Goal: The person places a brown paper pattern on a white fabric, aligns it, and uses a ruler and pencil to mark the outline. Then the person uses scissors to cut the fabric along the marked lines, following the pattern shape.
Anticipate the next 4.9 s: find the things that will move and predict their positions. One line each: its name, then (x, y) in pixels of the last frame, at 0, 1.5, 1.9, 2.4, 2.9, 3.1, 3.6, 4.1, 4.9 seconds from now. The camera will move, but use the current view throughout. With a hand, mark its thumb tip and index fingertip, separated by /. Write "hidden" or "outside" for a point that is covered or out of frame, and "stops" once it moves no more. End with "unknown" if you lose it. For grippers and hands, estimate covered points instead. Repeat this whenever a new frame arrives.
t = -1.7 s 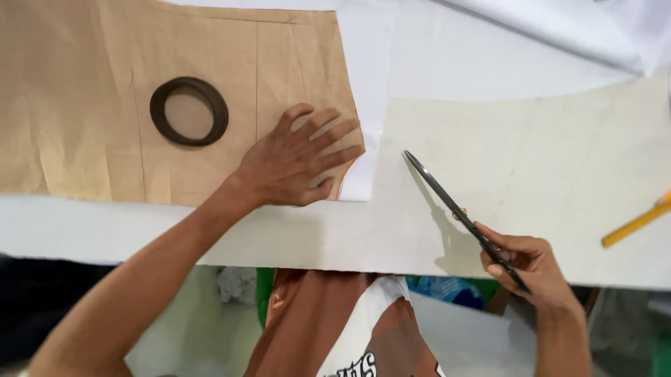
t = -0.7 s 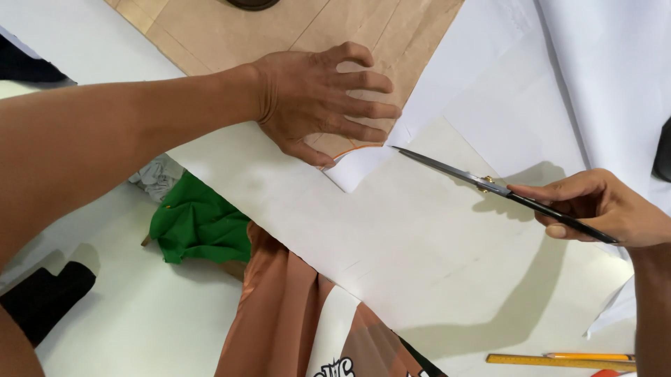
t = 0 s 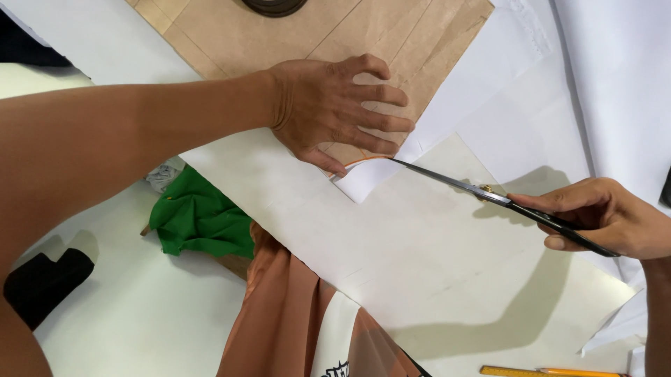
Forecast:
black tailor's scissors: (489, 195) (497, 182) (497, 179) (501, 175) (503, 172) (500, 172) (501, 171) (502, 171) (470, 213)
small white fabric scrap: (364, 179) (364, 179) (364, 179) (364, 179) (364, 179) (364, 179) (364, 179) (364, 179) (348, 195)
right hand: (549, 247)/(512, 199) (569, 228)/(529, 181) (571, 222)/(525, 176) (578, 217)/(528, 169) (584, 209)/(529, 165) (582, 208)/(528, 165) (583, 204)/(528, 169) (585, 206)/(527, 168) (528, 268)/(487, 218)

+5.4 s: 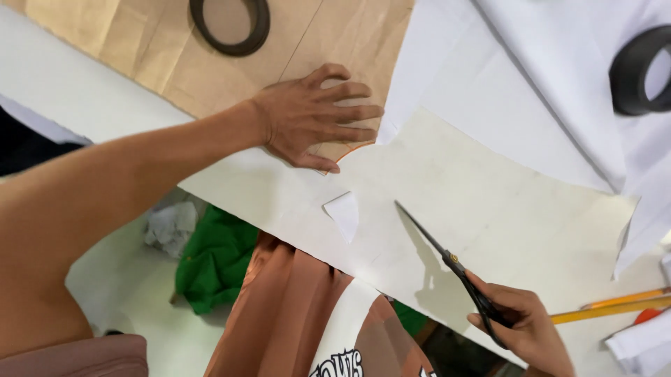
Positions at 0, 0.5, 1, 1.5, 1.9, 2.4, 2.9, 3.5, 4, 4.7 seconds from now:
black tailor's scissors: (453, 262) (386, 234) (362, 219) (371, 220) (370, 217) (369, 219) (378, 235) (374, 219) (370, 214) (375, 208)
left hand: (337, 172)/(371, 136) (341, 170)/(376, 131) (343, 173)/(382, 121) (343, 173)/(354, 131) (344, 170)/(353, 128) (349, 111)/(369, 77) (376, 134)/(393, 71) (384, 130)/(399, 65) (375, 127)/(398, 66) (378, 124)/(398, 63)
right hand: (466, 317)/(462, 272) (363, 289)/(392, 253) (336, 269)/(366, 234) (343, 268)/(374, 235) (341, 266)/(371, 234) (341, 268)/(371, 234) (353, 283)/(380, 251) (353, 269)/(376, 235) (345, 263)/(373, 233) (351, 257)/(377, 223)

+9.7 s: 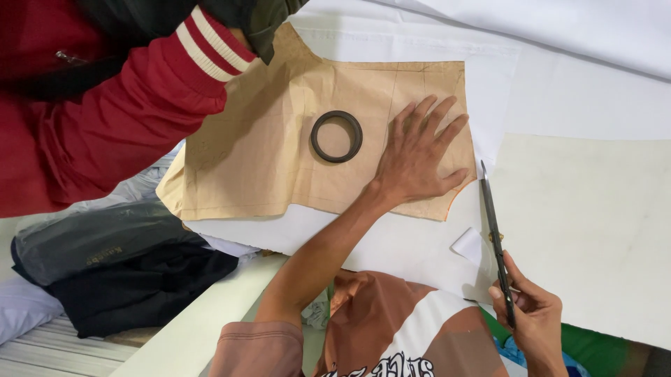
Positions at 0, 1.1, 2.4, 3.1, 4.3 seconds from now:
black tailor's scissors: (495, 238) (497, 241) (548, 274) (420, 252) (356, 218)
right hand: (492, 290)/(506, 253) (493, 291)/(507, 253) (549, 338)/(564, 291) (449, 318)/(438, 264) (386, 270)/(371, 239)

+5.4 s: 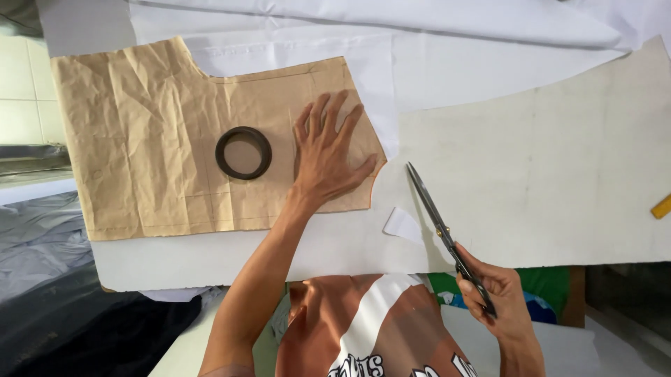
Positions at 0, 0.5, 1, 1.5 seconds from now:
black tailor's scissors: (443, 232) (422, 214) (446, 232) (420, 205)
left hand: (373, 156)/(360, 111) (363, 145)/(359, 109) (364, 144)/(358, 110) (358, 146)/(360, 110)
right hand: (458, 283)/(457, 244) (438, 262)/(436, 225) (468, 276)/(461, 243) (433, 253)/(433, 216)

